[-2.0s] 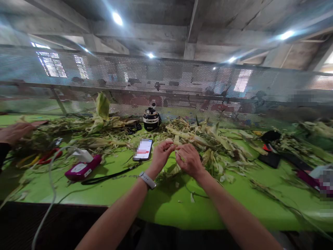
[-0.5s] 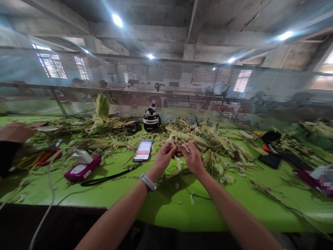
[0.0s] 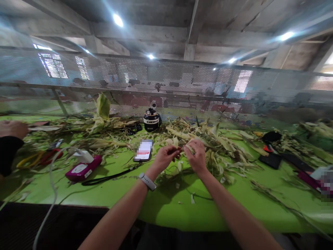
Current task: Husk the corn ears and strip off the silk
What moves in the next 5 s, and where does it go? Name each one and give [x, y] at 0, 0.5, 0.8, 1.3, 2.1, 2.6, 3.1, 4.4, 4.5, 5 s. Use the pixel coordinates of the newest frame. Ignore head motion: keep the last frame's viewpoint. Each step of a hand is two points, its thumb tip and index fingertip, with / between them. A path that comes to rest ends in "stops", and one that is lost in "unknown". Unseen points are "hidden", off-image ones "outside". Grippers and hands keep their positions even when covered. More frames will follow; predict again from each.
left hand: [184, 151]/[181, 154] [186, 157]/[181, 161] [185, 156]/[183, 160] [182, 153]/[180, 156] [178, 148]/[177, 150] [178, 149]/[176, 150] [178, 152]/[175, 152] [182, 155]/[180, 151] [181, 155]/[180, 150] [178, 150]/[175, 148]
right hand: [185, 147]/[185, 150] [184, 150]/[184, 154] [182, 146]/[186, 151] [182, 146]/[187, 151] [186, 144]/[188, 149] [180, 152]/[180, 158] [177, 152]/[178, 156] [181, 148]/[183, 150] [181, 147]/[183, 150] [180, 147]/[185, 143]

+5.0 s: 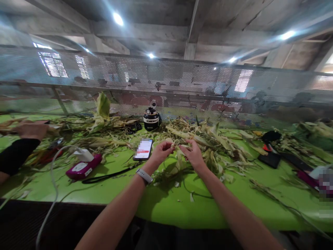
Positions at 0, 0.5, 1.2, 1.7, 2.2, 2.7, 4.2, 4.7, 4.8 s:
right hand: [179, 146]/[185, 142] [184, 143]/[186, 136] [179, 147]/[178, 148] [180, 145]/[181, 149] [177, 149]/[180, 153] [180, 151]/[182, 155] [179, 149]/[181, 151] stops

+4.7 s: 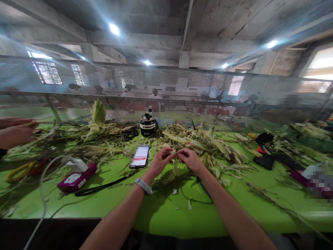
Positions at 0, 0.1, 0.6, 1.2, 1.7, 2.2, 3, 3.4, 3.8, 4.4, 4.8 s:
pale green corn husk strip: [175, 157] [175, 156] [175, 156] [175, 161] [180, 159] [183, 158] [170, 155] [178, 158] [173, 151] stops
left hand: [176, 155]/[174, 152] [175, 154]/[173, 150] [176, 155]/[174, 152] [179, 160]/[179, 161] [182, 167]/[181, 170] [185, 167]/[183, 174] [175, 151]/[175, 152] [179, 156]/[175, 162] [174, 152]/[173, 154] [171, 150]/[171, 148] [175, 153]/[173, 150]
right hand: [176, 155]/[177, 155] [176, 155]/[177, 154] [176, 155]/[178, 153] [176, 154]/[175, 156] [180, 148]/[181, 152] [182, 144]/[182, 148] [180, 153]/[176, 154] [182, 152]/[176, 150] [178, 152]/[177, 157] [177, 153]/[177, 153] [171, 160]/[172, 163]

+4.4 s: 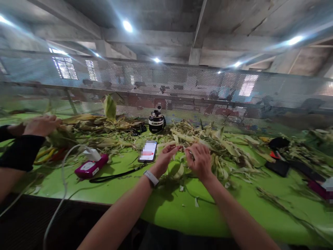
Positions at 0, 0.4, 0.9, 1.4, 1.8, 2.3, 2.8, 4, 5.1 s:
pale green corn husk strip: [181, 151] [181, 150] [180, 155] [181, 151] [185, 153] [181, 151] [181, 155] [186, 156] [180, 154]
left hand: [180, 148]/[179, 146] [184, 151]/[181, 148] [183, 150]/[182, 149] [179, 147]/[177, 146] [190, 160]/[187, 161] [184, 152]/[181, 153] [184, 156]/[180, 156] [190, 160]/[187, 163] [186, 157]/[184, 160]
right hand: [186, 151]/[185, 151] [179, 158]/[179, 161] [176, 164]/[181, 168] [182, 155]/[184, 161] [186, 147]/[186, 153] [183, 149]/[187, 158] [182, 154]/[185, 156] [186, 147]/[187, 149] [186, 148]/[189, 154]

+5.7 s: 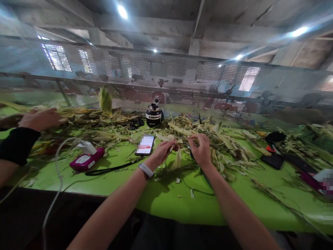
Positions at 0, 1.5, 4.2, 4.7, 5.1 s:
right hand: [188, 139]/[188, 140] [175, 152]/[176, 157] [177, 148]/[179, 153] [176, 147]/[179, 153] [180, 145]/[179, 151]

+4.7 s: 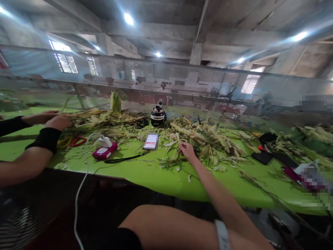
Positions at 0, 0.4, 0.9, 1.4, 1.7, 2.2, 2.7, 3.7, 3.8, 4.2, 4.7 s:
pale green corn husk strip: [176, 145] [176, 145] [181, 134] [179, 141] [183, 141] [186, 143] [186, 142] [186, 141] [186, 141] [178, 138] [181, 141]
right hand: [177, 143]/[179, 148] [180, 141]/[180, 147] [179, 139]/[180, 144] [183, 140]/[184, 145] [189, 138]/[188, 142] [189, 138]/[188, 143] [190, 138]/[189, 142] [191, 136]/[190, 142] [190, 136]/[189, 143] [179, 144]/[180, 146] [186, 140]/[185, 143]

